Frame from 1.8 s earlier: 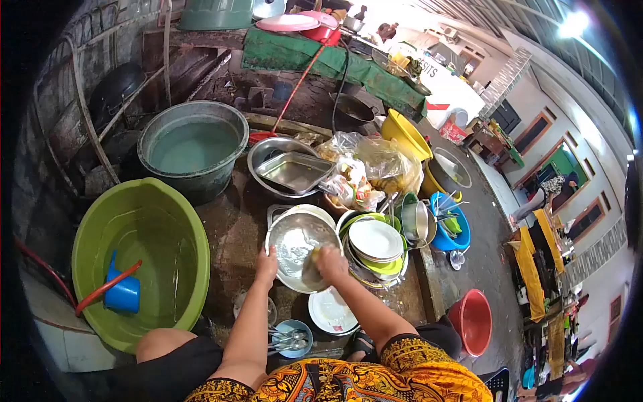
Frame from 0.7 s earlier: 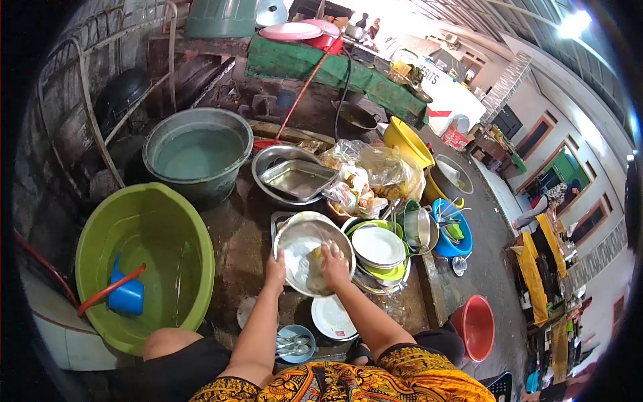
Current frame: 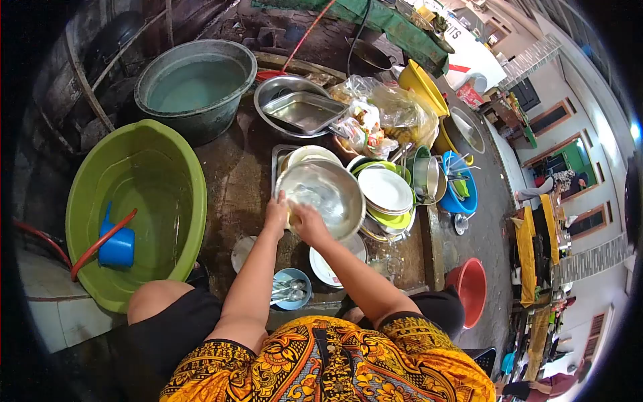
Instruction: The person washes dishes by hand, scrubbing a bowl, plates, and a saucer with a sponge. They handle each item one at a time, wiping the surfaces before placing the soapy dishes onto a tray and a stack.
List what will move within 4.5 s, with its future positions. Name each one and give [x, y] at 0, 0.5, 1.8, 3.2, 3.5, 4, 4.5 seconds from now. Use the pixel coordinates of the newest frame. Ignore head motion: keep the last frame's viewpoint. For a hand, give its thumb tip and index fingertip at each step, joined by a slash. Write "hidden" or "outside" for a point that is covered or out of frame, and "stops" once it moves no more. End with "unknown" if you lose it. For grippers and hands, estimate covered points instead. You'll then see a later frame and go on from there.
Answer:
round steel bowl: [320, 201] [307, 197] [312, 195] [245, 194] [239, 203] [229, 200] [229, 200]
yellow sponge: [294, 214] [291, 218] [348, 165] [320, 179] [327, 176] stops
left hand: [284, 192]/[284, 194] [274, 189]/[272, 193] [274, 175]/[281, 183] [271, 197]/[266, 195] [261, 217]/[260, 218] [260, 223]/[255, 214] [288, 185]/[284, 178]
right hand: [299, 221]/[292, 203] [298, 229]/[301, 221] [348, 166]/[355, 161] [317, 189]/[332, 172] [324, 178]/[335, 176] [325, 172]/[331, 173] [321, 172]/[323, 173]

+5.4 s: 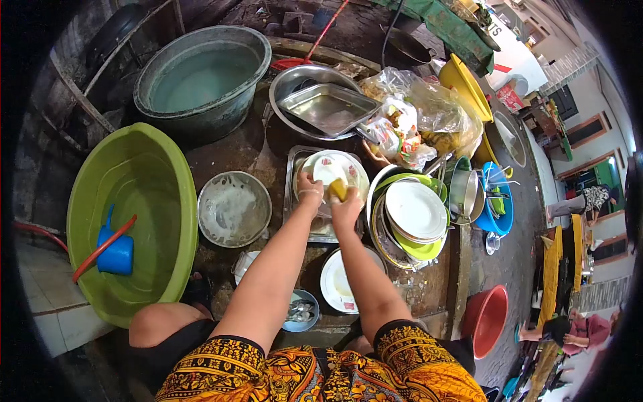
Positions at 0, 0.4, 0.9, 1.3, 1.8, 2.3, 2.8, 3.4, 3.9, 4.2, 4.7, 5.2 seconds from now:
yellow sponge: [339, 189] [329, 188] [307, 237] [286, 269] [348, 235] [318, 261] [300, 260] [315, 263] [286, 268] [300, 270] [330, 212] [331, 184]
small white floral bowl: [337, 173] [337, 200] [329, 233] [314, 268] [308, 254] [295, 258] [296, 247] [286, 271] [256, 284] [262, 285] [248, 283] [248, 283]
small clear glass: hidden hidden hidden hidden hidden hidden hidden [254, 275] [210, 254] [211, 254] [213, 255] [218, 261]
left hand: [319, 181]/[313, 176] [313, 186]/[310, 184] [297, 205]/[305, 204] [277, 235]/[288, 238] [289, 230]/[287, 223] [289, 231]/[287, 220] [282, 232]/[276, 220] [248, 262]/[247, 257] [226, 252]/[226, 247] [230, 253]/[225, 248] [242, 242]/[229, 240] [272, 238]/[263, 238]
right hand: [335, 197]/[346, 190] [324, 200]/[331, 189] [311, 246]/[313, 223] [288, 279]/[288, 254] [341, 234]/[346, 231] [319, 253]/[321, 253] [304, 255]/[302, 258] [305, 269]/[312, 268] [272, 276]/[287, 273] [289, 272]/[301, 271] [328, 220]/[337, 210] [333, 192]/[333, 185]

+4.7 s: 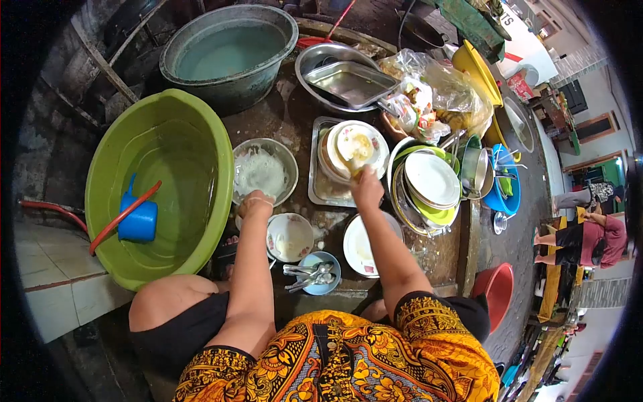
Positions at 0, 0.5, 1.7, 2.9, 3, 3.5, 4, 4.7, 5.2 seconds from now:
yellow sponge: [357, 174] [356, 151] [327, 208] [337, 188] [323, 203] [318, 215] [333, 196] [323, 213] [320, 220]
small white floral bowl: [358, 144] [357, 141] [329, 188] [345, 201] [341, 199] [331, 198] [330, 197] [339, 201] [332, 197]
left hand: [273, 201]/[259, 200] [302, 197]/[293, 198] [317, 188]/[319, 186] [322, 184]/[323, 191] [317, 184]/[327, 191] [312, 186]/[313, 193] [310, 186]/[318, 190] [316, 188]/[323, 195] [317, 187]/[322, 193]
right hand: [355, 181]/[364, 172] [358, 158]/[357, 152] [324, 222]/[333, 201] [335, 206]/[341, 191] [320, 214]/[325, 197] [324, 225]/[327, 211] [338, 217]/[339, 203] [326, 223]/[327, 202] [330, 230]/[330, 211]

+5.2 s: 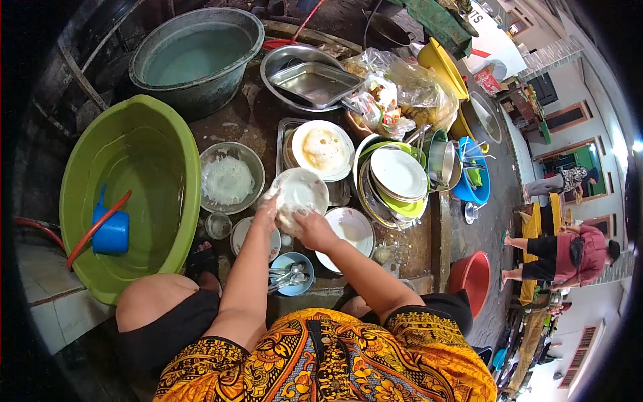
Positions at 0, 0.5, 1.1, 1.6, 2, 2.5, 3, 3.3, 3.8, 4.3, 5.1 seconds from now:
yellow sponge: [288, 220] [304, 202] [324, 193] [341, 186] [333, 192] [331, 194] [309, 218] [290, 238] [321, 189] [320, 163] [340, 145]
small white floral bowl: [299, 197] [304, 201] [322, 198] [304, 186] [300, 206] [298, 194] [279, 220] [268, 246] [257, 241] stops
left hand: [283, 188]/[289, 193] [288, 181]/[294, 186] [308, 195]/[308, 190] [287, 186]/[280, 183] [296, 193]/[295, 184] [286, 183]/[285, 171] [260, 197]/[259, 195] [266, 219]/[266, 219] [257, 218]/[256, 215] [286, 198]/[284, 195] [299, 165]/[298, 163]
right hand: [299, 229]/[298, 210] [303, 224]/[303, 198] [337, 185]/[323, 175] [327, 190]/[331, 179] [321, 202]/[324, 188] [316, 200]/[315, 196] [296, 224]/[297, 223] [278, 249]/[283, 248] [319, 201]/[331, 189] [321, 179]/[318, 162] [344, 146]/[350, 143]

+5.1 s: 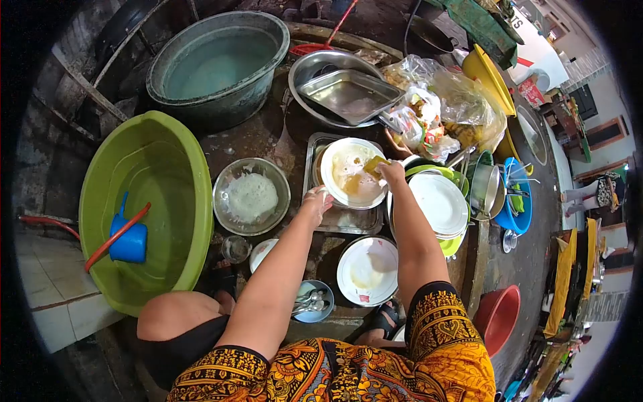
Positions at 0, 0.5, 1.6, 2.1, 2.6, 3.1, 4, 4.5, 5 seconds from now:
yellow sponge: [375, 167] [357, 184] [308, 227] [313, 244] [314, 251] [341, 254] [360, 242] [352, 243] [349, 228]
large white plate: [355, 173] [348, 168] [328, 198] [338, 208] [340, 224] [327, 205] [334, 201] [333, 206] [339, 206]
left hand: [326, 190]/[326, 187] [329, 182]/[317, 176] [288, 189]/[298, 192] [293, 196]/[304, 198] [294, 211]/[304, 208] [283, 201]/[291, 196] [293, 194]/[299, 189] [291, 196]/[297, 194] [296, 200]/[303, 198]
right hand: [379, 168]/[386, 165] [360, 181]/[361, 182] [311, 233]/[310, 206] [315, 252]/[311, 222] [310, 265]/[311, 237] [341, 270]/[338, 251] [356, 251]/[361, 239] [357, 248]/[362, 234] [357, 248]/[358, 228]

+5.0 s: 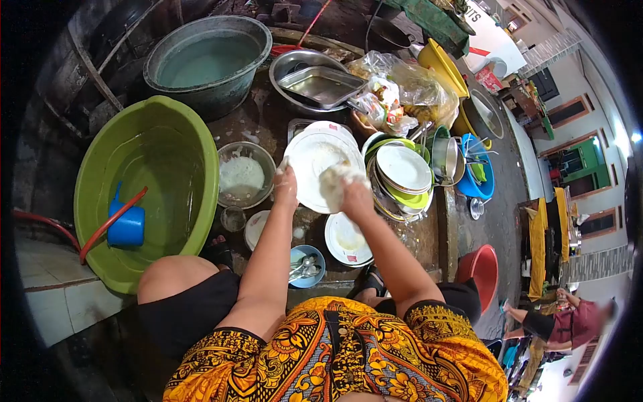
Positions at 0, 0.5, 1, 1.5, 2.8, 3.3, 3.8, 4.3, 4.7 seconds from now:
yellow sponge: [335, 182] [336, 185] [356, 143] [353, 157] [368, 161] [343, 154] [329, 154] [355, 183] [395, 242]
large white plate: [323, 167] [328, 181] [347, 189] [336, 186] [321, 179] [329, 184] [336, 186] [342, 175] [362, 228]
left hand: [289, 163]/[293, 164] [292, 166]/[301, 168] [312, 179]/[316, 175] [308, 169]/[308, 169] [286, 171]/[297, 168] [305, 167]/[316, 164] [308, 166]/[316, 161] [338, 171]/[339, 169] [360, 257]/[362, 253]
right hand: [343, 197]/[342, 181] [338, 200]/[337, 182] [345, 162]/[345, 144] [342, 177]/[345, 163] [360, 162]/[365, 154] [338, 161]/[344, 149] [324, 174]/[325, 153] [345, 185]/[364, 175] [388, 232]/[383, 230]

